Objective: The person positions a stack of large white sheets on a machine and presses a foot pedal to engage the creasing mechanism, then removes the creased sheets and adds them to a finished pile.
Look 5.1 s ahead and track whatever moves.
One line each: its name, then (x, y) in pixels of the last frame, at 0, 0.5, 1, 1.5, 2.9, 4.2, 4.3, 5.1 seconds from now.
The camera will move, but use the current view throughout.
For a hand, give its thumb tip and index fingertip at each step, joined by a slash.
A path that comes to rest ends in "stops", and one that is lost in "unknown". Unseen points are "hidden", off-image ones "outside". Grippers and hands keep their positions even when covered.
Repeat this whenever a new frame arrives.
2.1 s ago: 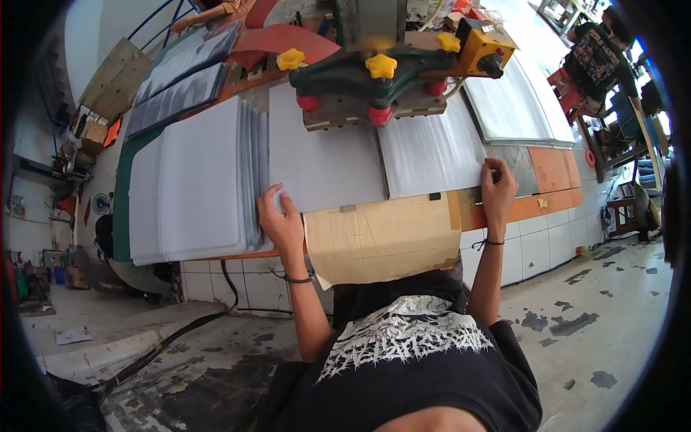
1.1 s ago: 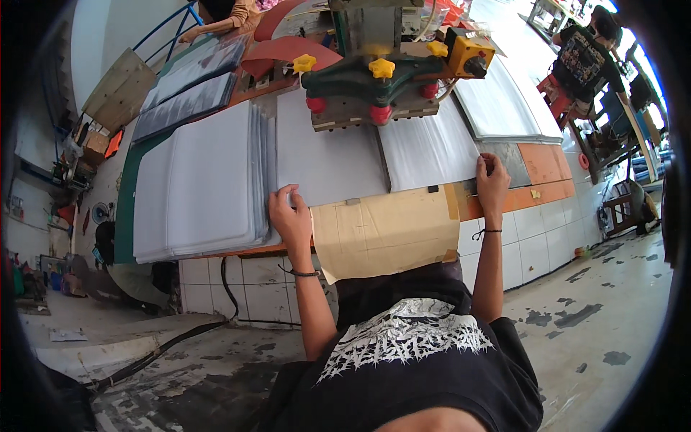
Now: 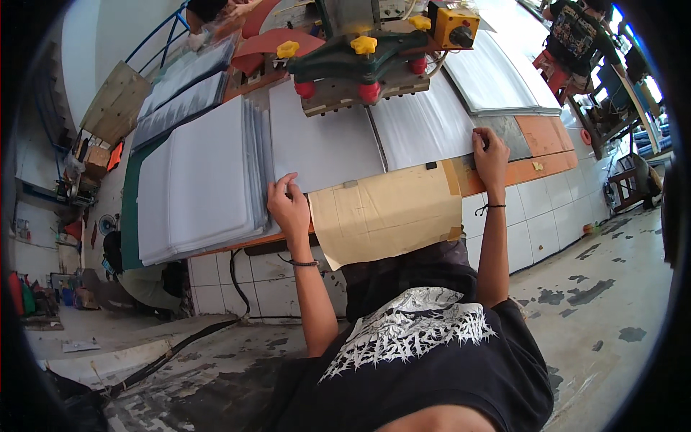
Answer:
left hand: (290, 183)/(294, 175) (290, 184)/(296, 175) (290, 188)/(297, 178) (289, 184)/(291, 177) (342, 192)/(339, 185) (311, 177)/(308, 178) (308, 177)/(304, 177) (308, 180)/(295, 171)
right hand: (476, 134)/(475, 131) (476, 135)/(476, 132) (477, 137)/(482, 129) (481, 135)/(486, 130) (442, 170)/(442, 164) (454, 148)/(457, 144) stops

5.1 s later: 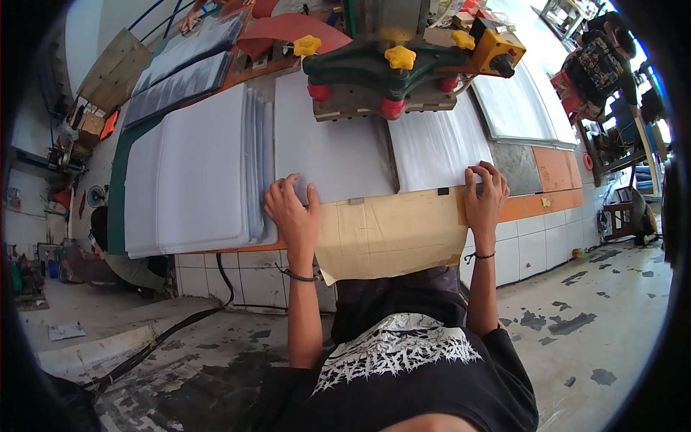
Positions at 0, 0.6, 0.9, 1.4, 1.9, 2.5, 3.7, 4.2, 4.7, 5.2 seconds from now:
white plastic sleeve sheets with centre spine: (389, 140) (388, 140) (387, 139) (388, 140) (387, 142) (386, 134) (386, 133) (385, 128) stops
left hand: (309, 187)/(296, 176) (311, 188)/(302, 180) (310, 188)/(301, 181) (309, 187)/(301, 181) (306, 188)/(298, 181) (311, 188)/(302, 180) (369, 200)/(358, 171) (370, 192)/(359, 169) (332, 201)/(310, 165) (334, 197)/(314, 164)
right hand: (468, 173)/(473, 169) (468, 174)/(472, 171) (468, 175)/(471, 172) (469, 174)/(472, 170) (468, 176)/(472, 171) (467, 176)/(469, 171) (465, 178)/(469, 169) (462, 171)/(483, 146) (483, 147)/(480, 138) (483, 158)/(496, 146)

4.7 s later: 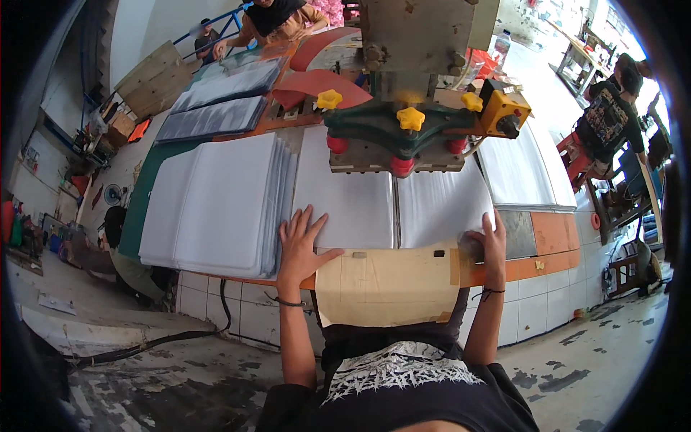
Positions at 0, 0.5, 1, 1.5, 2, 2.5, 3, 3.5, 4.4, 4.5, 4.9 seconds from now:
white plastic sleeve sheets with centre spine: (395, 189) (394, 187) (395, 189) (394, 191) (395, 192) (395, 190) (474, 184) (532, 167) (538, 166) (533, 165) (530, 163)
left hand: (339, 250)/(324, 216) (342, 247)/(328, 215) (339, 247)/(327, 218) (339, 247)/(327, 219) (338, 246)/(327, 219) (338, 247)/(325, 218) (334, 242)/(318, 215) (334, 238)/(319, 217) (330, 238)/(317, 219) stops
right hand: (482, 212)/(482, 204) (483, 222)/(496, 211) (474, 225)/(496, 209) (478, 198)/(487, 196) (466, 195)/(482, 185) (475, 204)/(481, 188) (545, 175)/(550, 165) (582, 197)/(580, 197) (582, 190)/(585, 201) (574, 184)/(582, 200) (527, 180)/(534, 167)

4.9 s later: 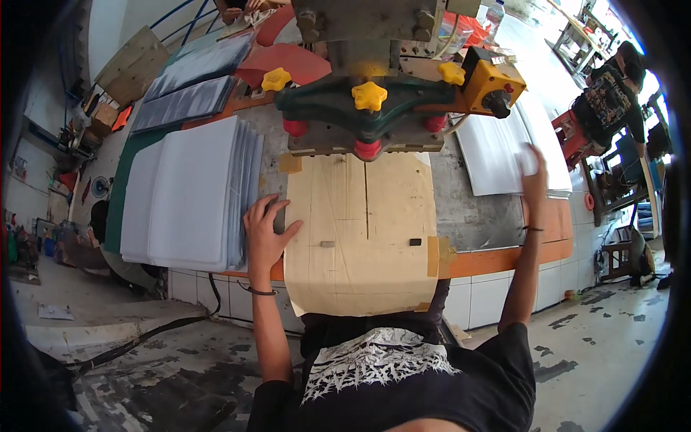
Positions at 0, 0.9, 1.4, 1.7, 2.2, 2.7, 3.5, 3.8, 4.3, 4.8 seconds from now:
white plastic sleeve sheets with centre spine: (171, 191) (171, 191) (171, 191) (171, 191) (165, 201) (164, 196) (196, 224) (210, 228) (220, 243) (269, 240)
left hand: (299, 223)/(287, 202) (299, 219)/(288, 202) (295, 225)/(289, 211) (241, 237)/(212, 216) (226, 235)/(212, 220) (191, 235)/(194, 236) (211, 287)/(204, 277) (187, 296)/(189, 291) (186, 305)/(175, 296) (212, 295)/(191, 280)
right hand: (521, 161)/(529, 148) (465, 141)/(486, 128) (469, 139)/(468, 119) (470, 141)/(469, 123) (481, 131)/(477, 127) (511, 127)/(505, 120) (265, 244)/(266, 230) (288, 258)/(288, 258) (318, 265)/(320, 271) (385, 265)/(379, 254)

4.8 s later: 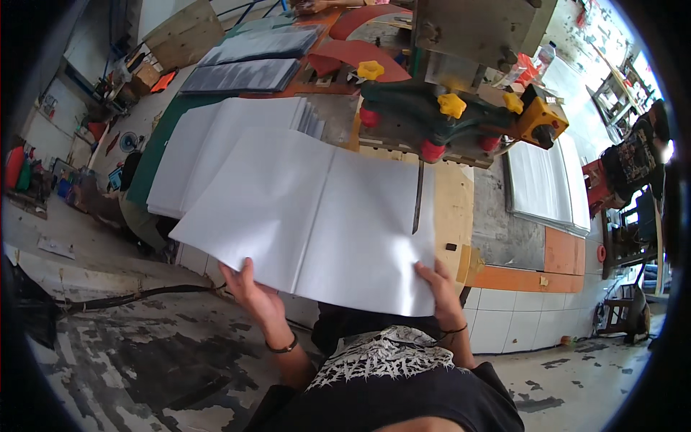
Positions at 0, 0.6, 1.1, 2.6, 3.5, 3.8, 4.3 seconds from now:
white plastic sleeve sheets with centre spine: (315, 218) (418, 177) (418, 181) (420, 186) stops
left hand: (249, 258)/(226, 242) (331, 199)/(300, 179) (330, 207)/(322, 188) (316, 195)/(309, 181) (308, 202)/(311, 185) (306, 203)/(312, 189) (306, 204)/(314, 198)
right hand: (418, 263)/(413, 253) (504, 199)/(504, 193) (505, 223)/(512, 210) (511, 234)/(514, 229) (506, 235)/(506, 230) stops

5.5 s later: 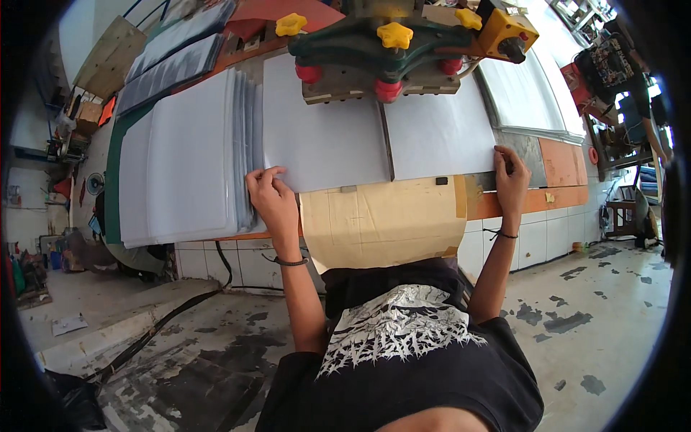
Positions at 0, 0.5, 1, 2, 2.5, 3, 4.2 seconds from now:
left hand: (272, 180)/(280, 171) (273, 181)/(282, 171) (273, 181)/(281, 170) (275, 182)/(283, 171) (275, 183)/(283, 171) (274, 183)/(281, 171) (287, 172)/(279, 163)

